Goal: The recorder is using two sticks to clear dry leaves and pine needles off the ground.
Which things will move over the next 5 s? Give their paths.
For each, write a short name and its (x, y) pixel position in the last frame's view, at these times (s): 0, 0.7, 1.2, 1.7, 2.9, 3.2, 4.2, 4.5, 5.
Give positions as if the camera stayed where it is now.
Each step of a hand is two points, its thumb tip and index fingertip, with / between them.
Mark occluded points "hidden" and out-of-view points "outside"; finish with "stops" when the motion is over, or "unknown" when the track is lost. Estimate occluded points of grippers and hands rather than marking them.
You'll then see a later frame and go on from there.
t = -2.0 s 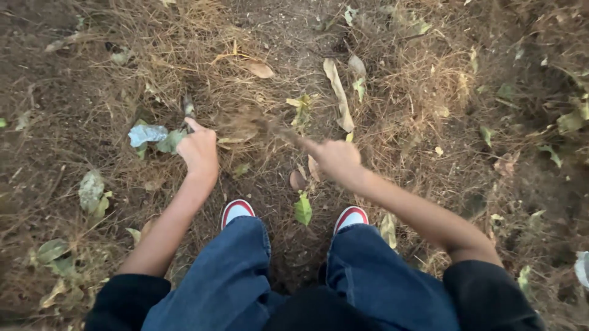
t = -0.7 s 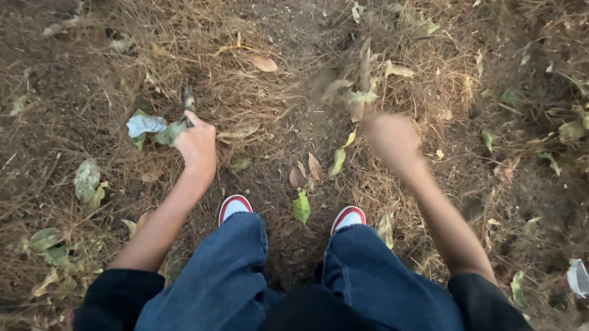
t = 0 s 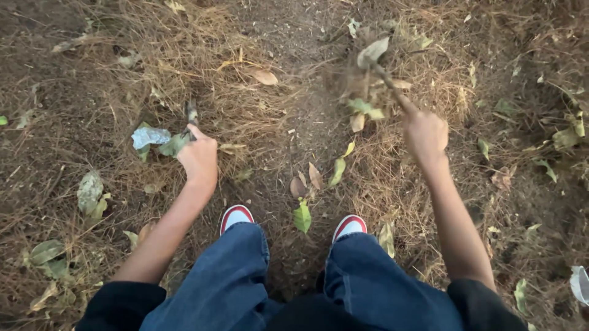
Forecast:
long dark wooden stick: (390, 85) (395, 126) (334, 168) (332, 192) (431, 136) (375, 193) (397, 204) (443, 153) (421, 189)
short stick with pale tip: (192, 117) (187, 115) stops
long curled dry leaf: (361, 87) (361, 87) (361, 87) (361, 87) (383, 59) (384, 65) stops
gray oval leaf: (373, 52) (353, 40) stops
bright yellow-green leaf: (302, 216) (302, 216) (302, 216) (302, 216) (370, 97) (317, 117) stops
left hand: (198, 143)/(187, 124) (194, 141)/(182, 122) (190, 142)/(179, 122) (190, 140)/(179, 121) stops
right hand: (401, 114)/(394, 98) (405, 142)/(403, 131) (359, 185)/(351, 173) (352, 201)/(343, 189) (444, 162)/(438, 148) (392, 201)/(381, 188) (420, 212)/(409, 200) (457, 166)/(451, 165) (438, 200)/(424, 193)

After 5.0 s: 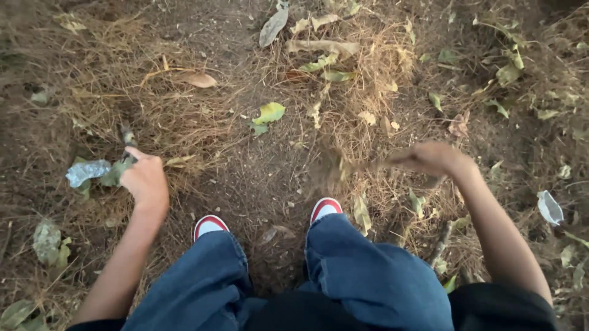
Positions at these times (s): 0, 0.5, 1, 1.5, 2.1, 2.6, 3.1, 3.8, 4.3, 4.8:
long dark wooden stick: (382, 162) (396, 180) (417, 94) (383, 162) (423, 90) (377, 161) (425, 58) (416, 215) (426, 212) (401, 219)
short stick with pale tip: (129, 140) (128, 137) (130, 138) (128, 134) (128, 136) (129, 137) (129, 141) (124, 137) (117, 128) (294, 212)
left hand: (143, 164)/(124, 147) (141, 161)/(123, 145) (143, 163)/(125, 145) (143, 158)/(124, 140) (142, 160)/(123, 141) (141, 163)/(124, 143) (139, 167)/(122, 150) (135, 164)/(119, 147) (114, 145)/(99, 157) (282, 224)/(281, 210)
right hand: (400, 169)/(386, 164) (410, 182)/(398, 175) (442, 116)/(439, 106) (385, 161)/(384, 162) (442, 117)/(441, 107) (391, 161)/(382, 159) (450, 83)/(447, 77) (420, 244)/(417, 242) (429, 240)/(433, 226) (399, 261)/(411, 244)

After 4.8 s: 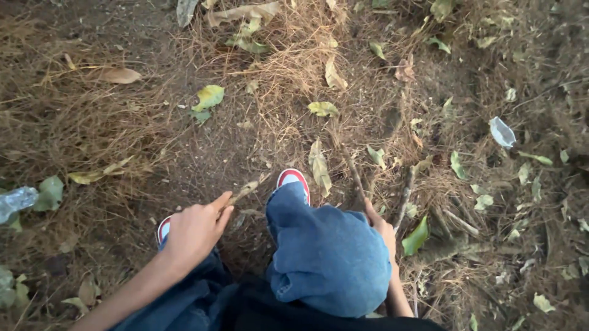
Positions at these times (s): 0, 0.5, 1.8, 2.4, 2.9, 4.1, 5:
long dark wooden stick: (355, 177) (350, 173) (342, 180) (319, 108) (369, 172) (344, 53) (327, 87)
short stick with pale tip: (241, 193) (240, 193) (237, 183) (231, 184) (231, 180) (229, 186) (225, 189)
left hand: (230, 209)/(228, 195) (227, 209)/(225, 195) (221, 201)/(219, 184) (217, 202)/(215, 187) (219, 199)/(216, 185) (217, 203)/(214, 190) (213, 208)/(209, 193)
right hand: (360, 216)/(369, 198) (352, 220)/(361, 197) (365, 214)/(365, 199) (346, 149)/(345, 131) (395, 178)/(386, 174) (374, 61)/(368, 54) (348, 95)/(337, 86)

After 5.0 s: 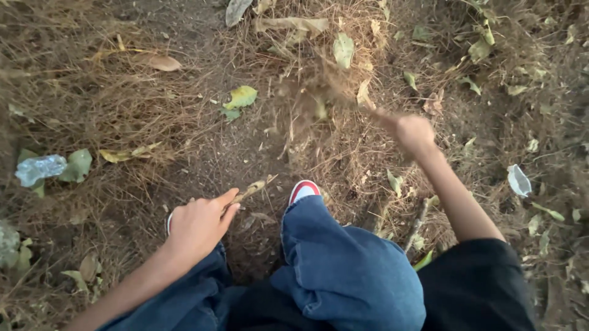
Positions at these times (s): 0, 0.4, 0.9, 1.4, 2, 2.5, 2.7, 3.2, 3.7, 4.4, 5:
long dark wooden stick: (364, 107) (391, 96) (376, 129) (343, 152) (424, 117) (391, 204) (359, 197) (350, 122) (407, 193) (385, 191) (414, 145)
right hand: (383, 118)/(374, 107) (409, 117)/(405, 119) (391, 159)/(388, 144) (373, 165)/(379, 167) (435, 149)/(439, 135) (399, 241)/(400, 230) (374, 232)/(375, 220) (359, 165)/(364, 153) (424, 222)/(425, 210) (398, 217)/(398, 206) (438, 171)/(440, 157)

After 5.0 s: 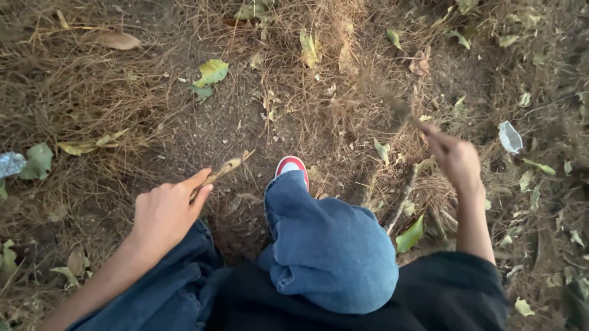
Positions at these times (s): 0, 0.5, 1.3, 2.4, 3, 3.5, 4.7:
long dark wooden stick: (403, 112) (382, 113) (428, 99) (333, 93) (323, 39) outside (100, 68)
short stick with pale tip: (226, 167) (229, 169) (231, 173) (232, 178) (218, 167) (48, 161) (28, 106)
left hand: (209, 188)/(207, 172) (212, 189)/(209, 173) (211, 192)/(210, 175) (214, 197)/(211, 179) (199, 191)/(197, 172) (32, 199)/(26, 189) (28, 119)/(33, 122)
right hand: (429, 138)/(431, 123) (406, 144)/(405, 133) (429, 144)/(432, 131) (338, 120)/(334, 109) (331, 95)/(337, 73) outside (114, 66)/(97, 67)

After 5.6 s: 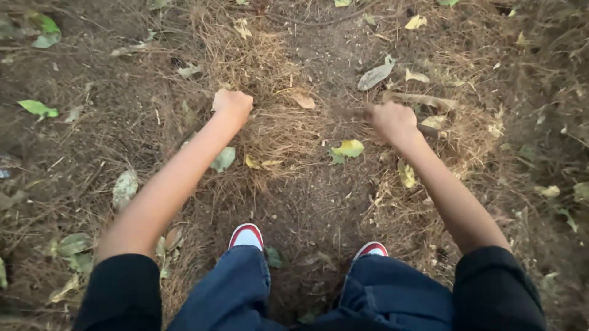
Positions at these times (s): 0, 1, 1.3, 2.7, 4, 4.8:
long dark wooden stick: (377, 115) (310, 128) (364, 138) (349, 128) (342, 144) (377, 152)
bright yellow-green leaf: (349, 148) (349, 148) (349, 148) (345, 157) (380, 184) (380, 184)
orange-tan oval leaf: (304, 100) (304, 100) (304, 100) (339, 129) (371, 134) (371, 134)
left hand: (241, 112)/(240, 111) (247, 113)/(246, 112) (248, 119)/(253, 122) (247, 115)/(250, 118) (248, 115)/(249, 115) (247, 119)/(246, 110)
right hand: (376, 119)/(375, 116) (311, 129)/(295, 118) (358, 139)/(357, 138) (353, 134)/(346, 129) (354, 153)/(349, 145) (383, 157)/(372, 147)

